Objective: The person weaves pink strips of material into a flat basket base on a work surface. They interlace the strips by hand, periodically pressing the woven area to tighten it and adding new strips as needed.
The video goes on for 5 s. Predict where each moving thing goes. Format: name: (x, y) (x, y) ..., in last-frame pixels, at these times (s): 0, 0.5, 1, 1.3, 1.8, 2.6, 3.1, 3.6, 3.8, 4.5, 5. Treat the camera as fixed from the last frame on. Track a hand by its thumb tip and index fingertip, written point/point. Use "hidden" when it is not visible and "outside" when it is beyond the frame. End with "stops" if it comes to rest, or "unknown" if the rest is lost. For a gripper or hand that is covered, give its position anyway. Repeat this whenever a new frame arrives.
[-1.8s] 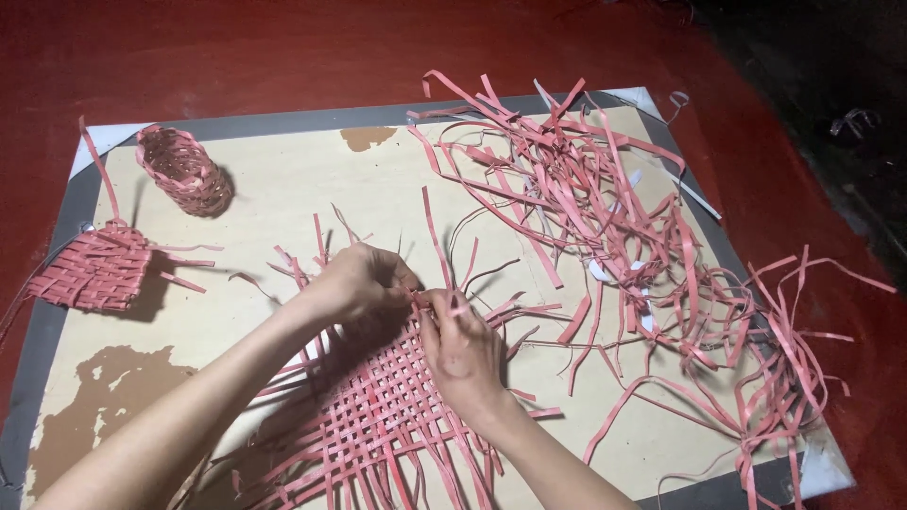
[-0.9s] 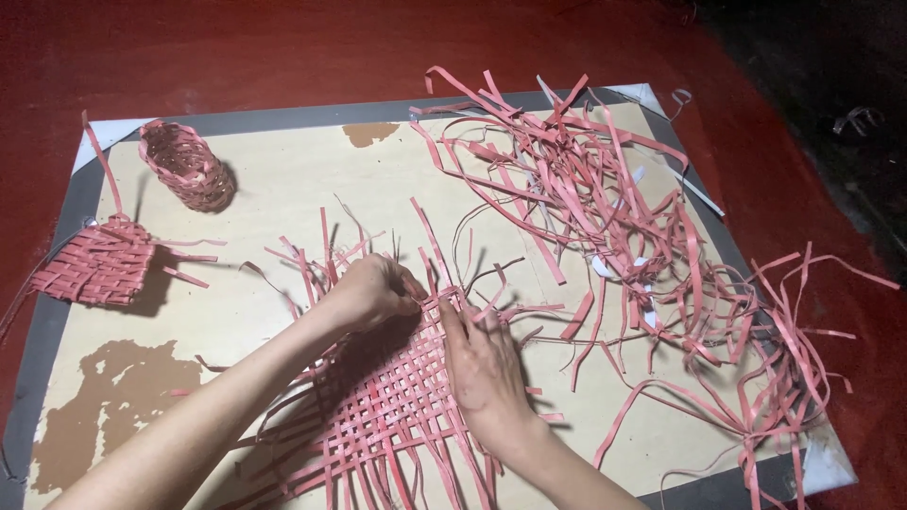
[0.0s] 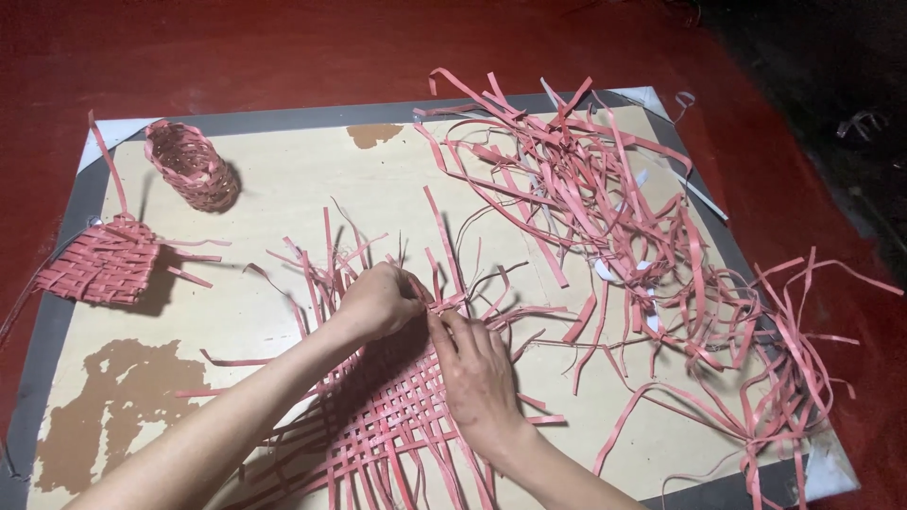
left hand: (423, 306)/(421, 308) (424, 307)/(420, 302) (417, 303)/(420, 291) (413, 307)/(420, 291) (411, 307)/(421, 277) (414, 298)/(431, 279) (411, 301)/(433, 277) (414, 298)/(434, 271) (410, 300)/(431, 267) (397, 302)/(423, 258) (368, 338)/(353, 336)
right hand: (471, 363)/(438, 312) (450, 335)/(451, 278) (444, 336)/(432, 274) (452, 340)/(455, 258) (478, 332)/(463, 256) (443, 397)/(463, 347) (451, 395)/(461, 346) (455, 388)/(457, 361) (453, 384)/(454, 355) (435, 346)/(425, 292) (441, 354)/(428, 295)

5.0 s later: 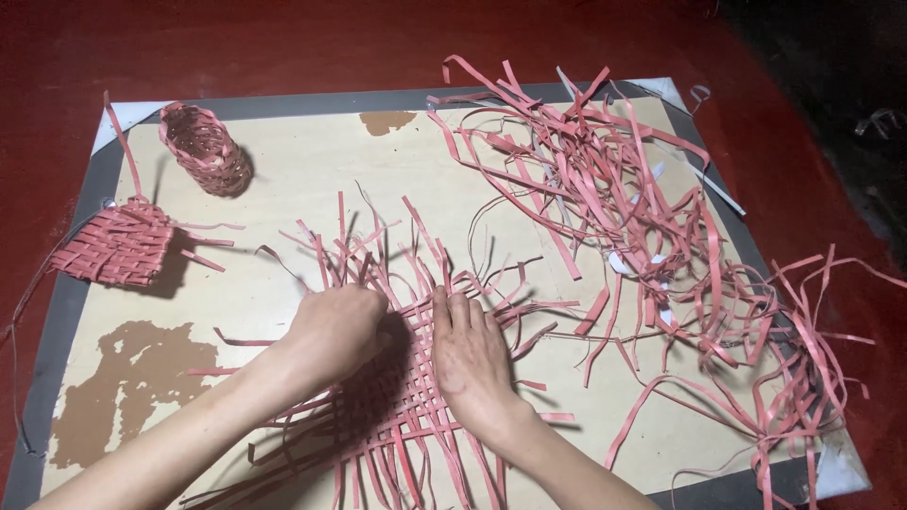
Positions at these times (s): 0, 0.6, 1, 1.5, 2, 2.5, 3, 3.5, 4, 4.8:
long pink weaving strip: hidden hidden hidden hidden hidden (159, 91) (202, 321) (191, 318) (246, 254) (310, 134)
left hand: (380, 329)/(365, 326) (374, 321)/(377, 318) (392, 315)/(404, 307) (390, 316)/(406, 307) (362, 290)/(379, 283) (376, 281)/(395, 277) (373, 294)/(385, 284) (383, 272)/(378, 281) (384, 266)/(424, 215) (378, 252)/(431, 219)
right hand: (452, 346)/(440, 287) (437, 332)/(439, 287) (440, 330)/(438, 288) (448, 335)/(416, 305) (445, 346)/(418, 314) (460, 351)/(422, 310) (446, 346)/(428, 336) (467, 360)/(418, 292) (458, 357)/(422, 299) (470, 364)/(421, 298)

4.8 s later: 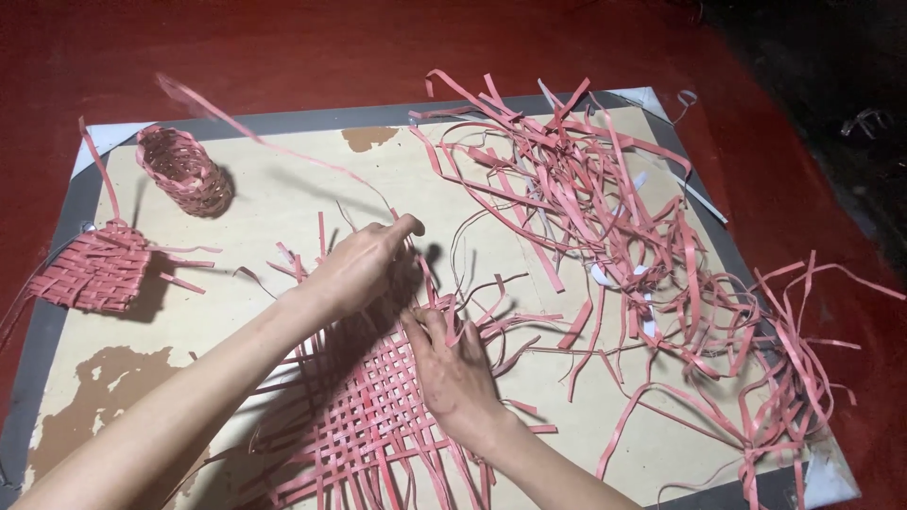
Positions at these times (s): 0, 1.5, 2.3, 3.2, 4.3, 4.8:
long pink weaving strip: (291, 153) (415, 192) (192, 379) (143, 410) (249, 193) (185, 235)
left hand: (361, 267)/(414, 234) (360, 275)/(443, 210) (323, 322)/(340, 318) (350, 318)/(348, 324) (333, 258)/(355, 237) (339, 292)/(335, 292)
right hand: (456, 377)/(406, 312) (428, 358)/(420, 324) (431, 370)/(401, 307) (427, 359)/(390, 315) (433, 368)/(397, 338) (436, 372)/(388, 313)

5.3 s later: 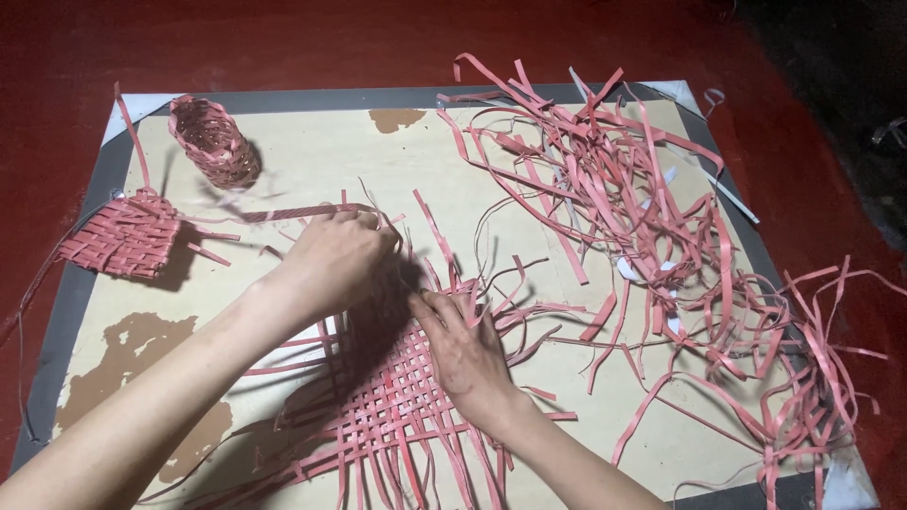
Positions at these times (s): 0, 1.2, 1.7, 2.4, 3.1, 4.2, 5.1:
long pink weaving strip: (272, 215) (298, 365) (240, 325) (234, 355) (345, 416) (308, 457) (323, 408)
left hand: (362, 253)/(373, 253) (397, 264)/(403, 238) (379, 284)/(380, 276) (380, 269)/(380, 265) (354, 310)/(379, 265) (330, 372)/(370, 309) (420, 294)/(418, 300)
right hand: (461, 357)/(412, 296) (456, 356)/(415, 302) (461, 354)/(413, 291) (464, 358)/(411, 291) (455, 353)/(411, 293) (456, 359)/(406, 290) (434, 325)/(416, 309)

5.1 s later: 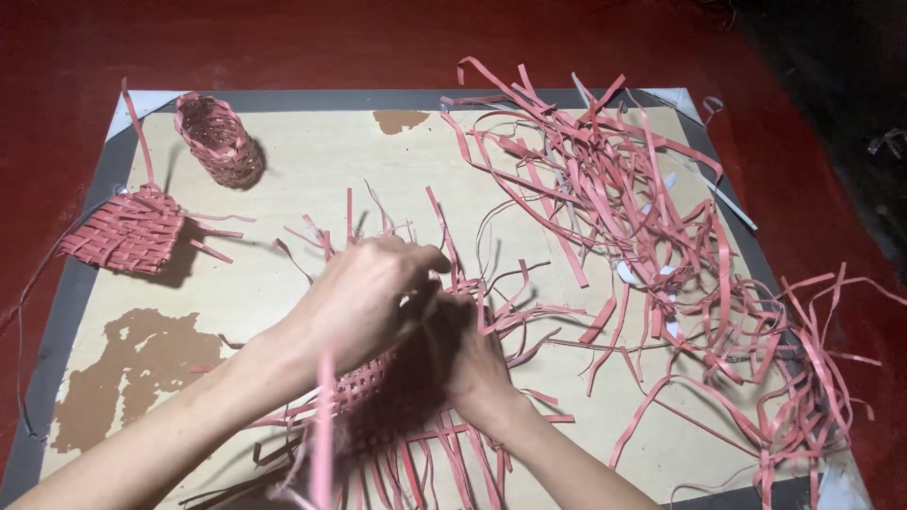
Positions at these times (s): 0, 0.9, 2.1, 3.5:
long pink weaving strip: (325, 404) (353, 347) (177, 271) (257, 108)
left hand: (420, 293)/(419, 298) (320, 354)/(344, 347) (372, 294)/(387, 272) (374, 299)/(396, 288)
right hand: (433, 324)/(416, 308) (451, 359)/(404, 305) (460, 358)/(395, 303) (447, 343)/(401, 296)

